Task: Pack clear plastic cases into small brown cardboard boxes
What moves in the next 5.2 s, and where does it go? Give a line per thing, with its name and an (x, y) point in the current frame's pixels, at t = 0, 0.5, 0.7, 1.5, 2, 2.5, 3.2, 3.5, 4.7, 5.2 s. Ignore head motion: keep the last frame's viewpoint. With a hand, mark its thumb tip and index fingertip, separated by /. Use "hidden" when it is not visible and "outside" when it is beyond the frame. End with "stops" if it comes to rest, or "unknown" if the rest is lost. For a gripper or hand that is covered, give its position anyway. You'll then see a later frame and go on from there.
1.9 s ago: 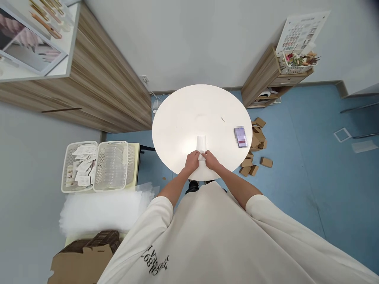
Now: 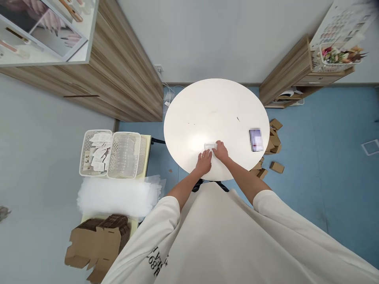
clear plastic case in bubble wrap: (210, 147) (205, 147) (198, 144) (176, 138) stops
small brown cardboard box: (95, 248) (95, 248) (95, 248) (95, 248) (95, 248) (95, 248) (95, 248) (95, 248) (89, 247) (68, 256)
left hand: (210, 163)/(212, 151) (203, 162)/(208, 151) (196, 160)/(200, 148) (176, 152)/(178, 141) (181, 157)/(182, 145) (197, 181)/(195, 170) (158, 228)/(151, 217) (124, 257)/(117, 249) (102, 277)/(105, 264) outside/(71, 282)
right hand: (214, 149)/(215, 145) (211, 150)/(211, 149) (203, 148)/(203, 147) (185, 149)/(183, 142) (197, 154)/(195, 149) (210, 176)/(206, 171) (166, 212)/(162, 207) (137, 235)/(134, 231) (111, 251)/(108, 252) (83, 265)/(73, 268)

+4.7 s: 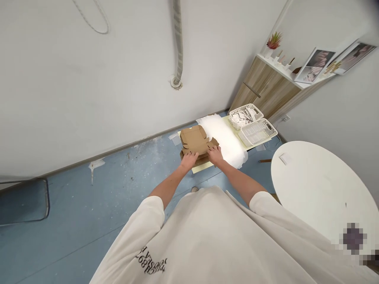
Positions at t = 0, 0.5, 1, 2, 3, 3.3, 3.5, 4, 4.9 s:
small brown cardboard box: (197, 140) (203, 133) (253, 138) (318, 192) (303, 184) (306, 185) (306, 185) (304, 185) (308, 186)
left hand: (193, 159)/(197, 156) (203, 153)/(204, 143) (246, 160)/(250, 149) (304, 198)/(311, 193) (290, 185)/(293, 184) (297, 188)/(297, 188) (298, 189)/(297, 188) (296, 188)/(301, 188) (297, 187)/(306, 187)
right hand: (208, 156)/(205, 154) (213, 144)/(208, 139) (261, 157)/(257, 148) (322, 211)/(318, 201) (305, 199)/(298, 197) (306, 198)/(301, 199) (315, 196)/(309, 196) (323, 194)/(321, 192) (313, 193)/(314, 190)

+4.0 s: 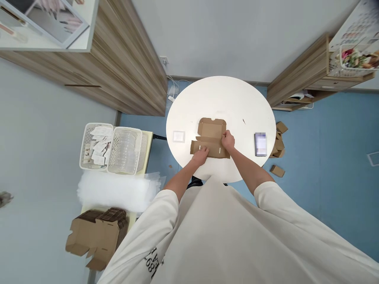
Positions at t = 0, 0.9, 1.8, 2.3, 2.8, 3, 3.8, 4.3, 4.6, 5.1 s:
left hand: (206, 157)/(209, 149) (204, 157)/(210, 147) (192, 153)/(193, 142) (197, 152)/(199, 147) (203, 156)/(204, 149) (201, 154)/(204, 150) (199, 153)/(200, 154) (204, 157)/(204, 143) (200, 156)/(204, 142) (199, 156)/(204, 141)
right hand: (224, 136)/(223, 134) (215, 151)/(216, 143) (212, 158)/(216, 143) (212, 157)/(216, 142) (212, 157)/(216, 142) (212, 157)/(216, 142) (212, 158)/(216, 142) (212, 158)/(216, 143) (213, 157)/(216, 143) (227, 158)/(230, 146)

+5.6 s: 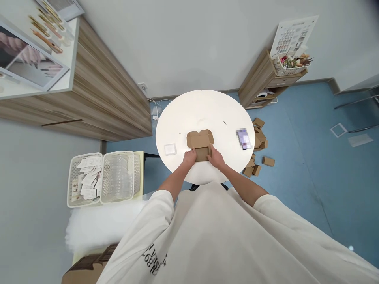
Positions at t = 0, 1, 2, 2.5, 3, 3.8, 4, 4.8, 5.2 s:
clear plastic case in bubble wrap: (170, 149) (170, 149) (170, 149) (170, 149) (177, 147) (204, 154) stops
left hand: (193, 164)/(195, 148) (193, 163)/(195, 148) (193, 160)/(192, 150) (172, 151)/(164, 151) (173, 149)/(173, 149) (201, 153)/(202, 150) (191, 147)/(190, 144) (187, 142)/(190, 144) (182, 138)/(189, 143)
right hand: (210, 155)/(211, 146) (212, 154)/(213, 155) (208, 160)/(208, 146) (208, 160)/(208, 146) (208, 160)/(208, 146) (207, 160)/(207, 147) (208, 160)/(208, 147) (211, 140)/(210, 141) (218, 136)/(210, 140)

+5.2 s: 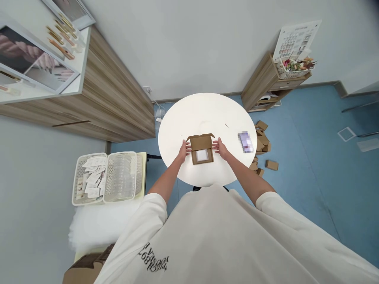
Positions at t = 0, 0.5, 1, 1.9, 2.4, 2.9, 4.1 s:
left hand: (184, 140)/(191, 145) (193, 149)/(194, 149) (193, 163)/(195, 160) (192, 149)/(191, 144) (191, 147)/(192, 143) (191, 147)/(193, 144) (194, 155)/(193, 149)
right hand: (219, 138)/(212, 142) (213, 145)/(209, 146) (213, 162)/(210, 157) (213, 149)/(211, 142) (213, 146)/(211, 140) (213, 146)/(210, 140) (211, 153)/(211, 146)

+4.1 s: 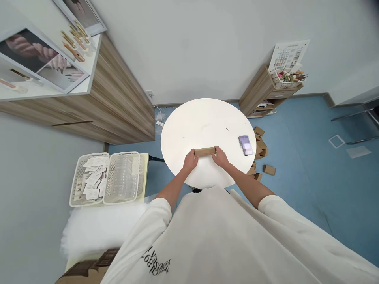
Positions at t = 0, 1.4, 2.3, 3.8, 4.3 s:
small brown cardboard box: (205, 151) (225, 151) (292, 145) hidden hidden
left hand: (197, 157)/(196, 151) (219, 162)/(219, 155) (283, 155)/(282, 146) (222, 167)/(221, 159) (175, 193)/(174, 185)
right hand: (213, 154)/(213, 148) (233, 159)/(233, 153) (292, 159)/(291, 154) (233, 162)/(228, 157) (185, 186)/(180, 183)

